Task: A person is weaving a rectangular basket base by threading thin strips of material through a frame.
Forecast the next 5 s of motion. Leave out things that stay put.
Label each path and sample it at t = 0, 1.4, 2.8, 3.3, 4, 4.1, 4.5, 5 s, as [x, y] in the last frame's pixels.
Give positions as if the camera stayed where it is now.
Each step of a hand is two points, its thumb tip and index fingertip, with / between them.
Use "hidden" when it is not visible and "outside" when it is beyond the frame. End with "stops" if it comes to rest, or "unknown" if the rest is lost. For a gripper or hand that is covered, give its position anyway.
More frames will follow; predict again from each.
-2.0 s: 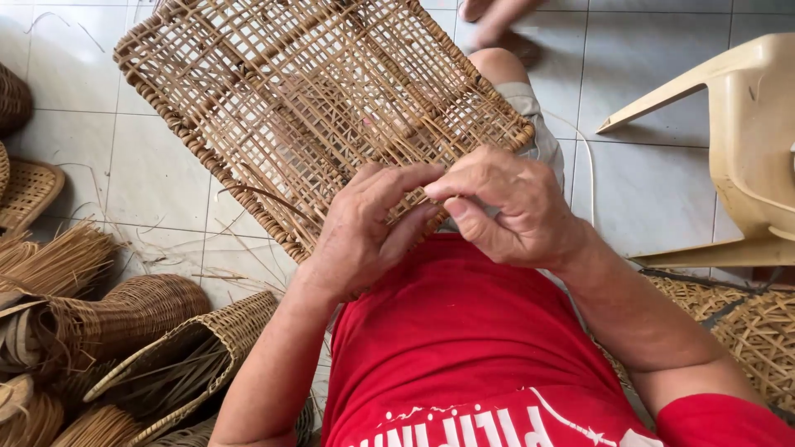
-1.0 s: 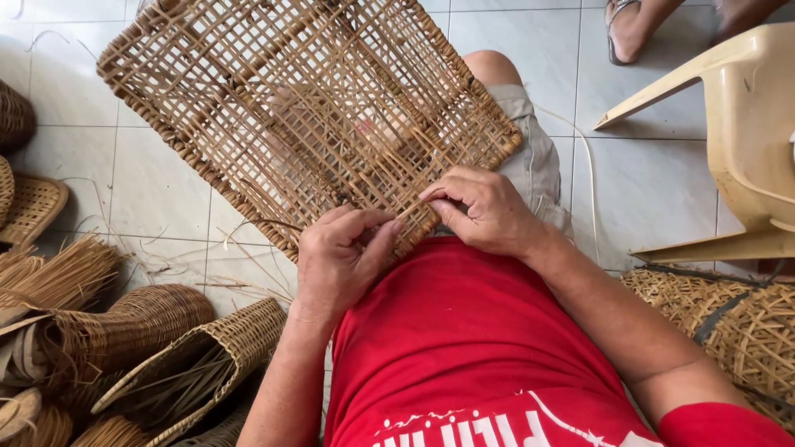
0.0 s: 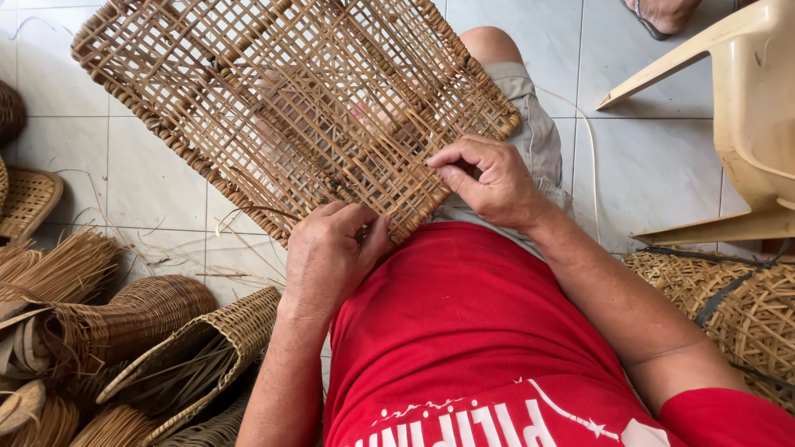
left hand: [388, 219]/[375, 227] [395, 207]/[382, 219] [392, 206]/[387, 214] [395, 210]/[383, 218] stops
right hand: [440, 166]/[431, 163] [436, 169]/[427, 163] [432, 185]/[422, 187] [431, 192]/[423, 190] [437, 180]/[426, 175] [442, 175]/[431, 171] [441, 175]/[431, 173] [434, 186]/[427, 186]

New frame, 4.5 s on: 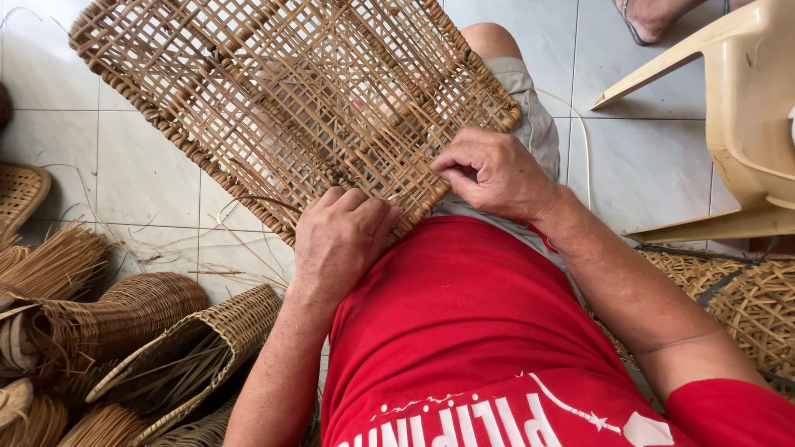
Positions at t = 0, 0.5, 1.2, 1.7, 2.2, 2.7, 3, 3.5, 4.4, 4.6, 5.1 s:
thin rattan weaving strip: [416, 186] [414, 193] [417, 194] [432, 180] [464, 162] [452, 165] [434, 186] [457, 167] [459, 154] [451, 159] [462, 173]
left hand: [395, 213]/[379, 219] [393, 213]/[381, 217] [399, 213]/[385, 216] [402, 197]/[393, 200] [432, 202]/[416, 198] [428, 208]/[418, 200] [427, 208]/[419, 199] [428, 212]/[415, 197] [434, 229]/[412, 201] [430, 223]/[409, 196] [406, 242]/[398, 215]
right hand: [441, 171]/[431, 169] [435, 182]/[428, 182] [423, 182]/[437, 184] [455, 165]/[465, 168] [500, 130]/[515, 132] [479, 173]/[457, 153] [441, 167]/[439, 201] [491, 121]/[523, 153] [485, 75]/[472, 52] [475, 92]/[457, 57] [548, 54]/[476, 55]

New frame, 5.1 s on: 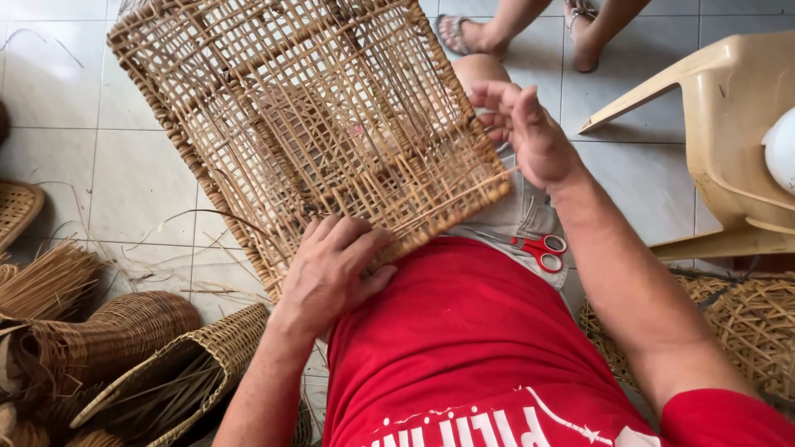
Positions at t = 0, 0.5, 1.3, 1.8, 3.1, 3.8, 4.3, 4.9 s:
rectangular woven rattan basket: [308, 122] [334, 120] [330, 124] [329, 120] [335, 126] stops
thin rattan weaving strip: [453, 199] [457, 215] [439, 221] [443, 216] [388, 223] [414, 217] stops
left hand: [393, 263]/[387, 236] [398, 269]/[397, 238] [398, 268]/[404, 241] [403, 250]/[409, 224] [396, 225]/[400, 211] [389, 235]/[387, 230] [390, 239]/[392, 241] [407, 229]/[403, 222]
right hand: [538, 91]/[473, 88] [466, 225]/[472, 195] [467, 204]/[475, 223] [474, 201]/[484, 217] [456, 207]/[452, 200] [437, 213]/[436, 209] [419, 214]/[412, 206] [420, 212]/[423, 217]

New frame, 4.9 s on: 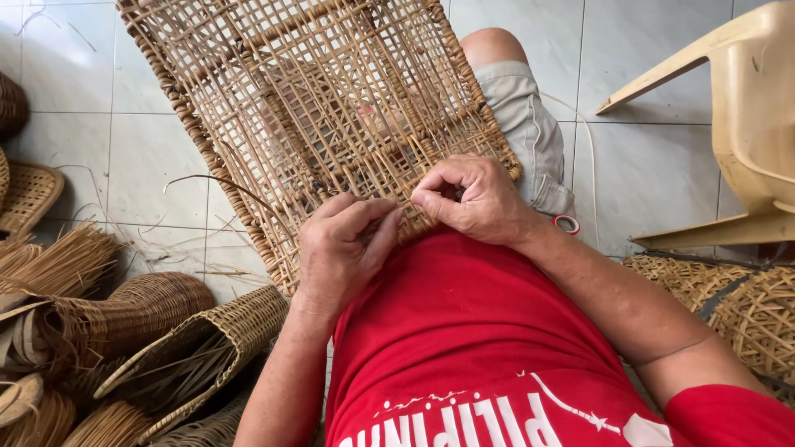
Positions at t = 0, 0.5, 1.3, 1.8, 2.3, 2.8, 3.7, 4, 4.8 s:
left hand: [400, 214]/[396, 207] [371, 217]/[369, 215] [384, 217]/[377, 209] [383, 214]/[376, 211] [380, 222]/[376, 221] [378, 217]/[373, 226] [381, 224]/[368, 232] [382, 207]/[379, 221] [375, 226]/[370, 223]
right hand: [413, 195]/[417, 200] [426, 183]/[415, 182] [401, 193]/[407, 200] [396, 199]/[401, 201] [421, 187]/[415, 184] [421, 192]/[414, 189] [419, 192]/[412, 191] [422, 203]/[409, 207] [418, 200]/[407, 196]

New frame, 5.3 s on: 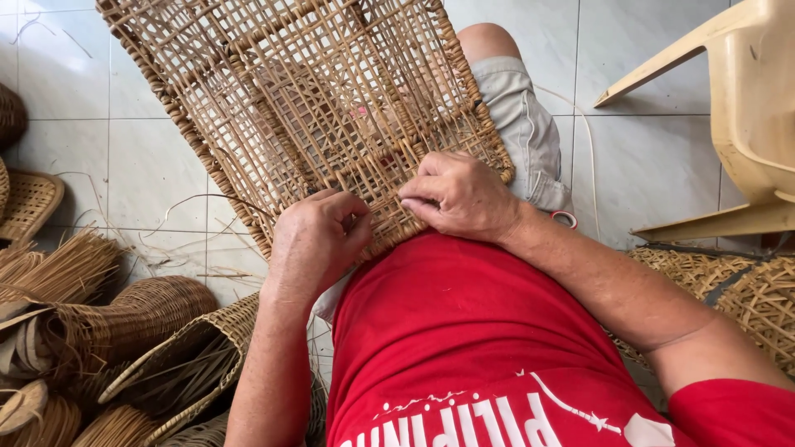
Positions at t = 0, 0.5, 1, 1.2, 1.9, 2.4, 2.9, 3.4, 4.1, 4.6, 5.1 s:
thin rattan weaving strip: [386, 204] [387, 199] [386, 199] [385, 200] [384, 196] [382, 200] [382, 209] [383, 206] [392, 195] [410, 189] [416, 189]
left hand: [368, 219]/[363, 217] [374, 212]/[368, 210] [372, 212]/[368, 209] [365, 214]/[361, 213] [363, 215]/[363, 213] [376, 209]/[374, 204] [375, 209]/[373, 203] [374, 212]/[372, 209] [367, 223]/[361, 232] [383, 211]/[384, 217] [389, 205]/[387, 218]
right hand: [404, 197]/[403, 196] [404, 194]/[402, 193] [407, 195]/[403, 192] [407, 194]/[402, 193] [411, 183]/[396, 184] [402, 201]/[383, 199] [392, 221]/[386, 214] [393, 205]/[391, 211] [415, 186]/[404, 184] [415, 195]/[408, 183] [414, 195]/[409, 183]

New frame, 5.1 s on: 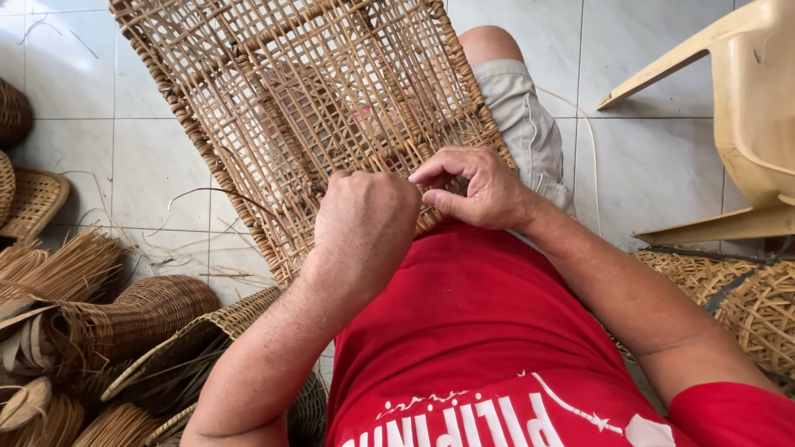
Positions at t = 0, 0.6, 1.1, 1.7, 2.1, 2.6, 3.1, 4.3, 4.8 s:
rectangular woven rattan basket: [314, 107] [316, 105] [311, 108] [314, 111] [314, 112] [310, 107] [312, 108] [315, 124] [313, 125]
thin rattan weaving strip: [420, 189] [408, 185] [392, 194] [391, 196] [393, 201] [395, 198] [399, 201] [424, 200] [419, 206]
left hand: [393, 205]/[391, 218] [380, 194]/[378, 217] [367, 211]/[363, 212] [367, 198]/[365, 204] [371, 203]/[368, 206] [376, 205]/[373, 203] [386, 205]/[380, 204] [399, 226]/[401, 219] [400, 227]/[404, 224]
right hand: [418, 195]/[413, 183] [418, 192]/[414, 182] [416, 195]/[406, 188] [413, 197]/[415, 197] [409, 200]/[418, 197] [414, 201]/[419, 199] [408, 197]/[422, 201] [453, 204]/[441, 191] [436, 199]/[412, 207]

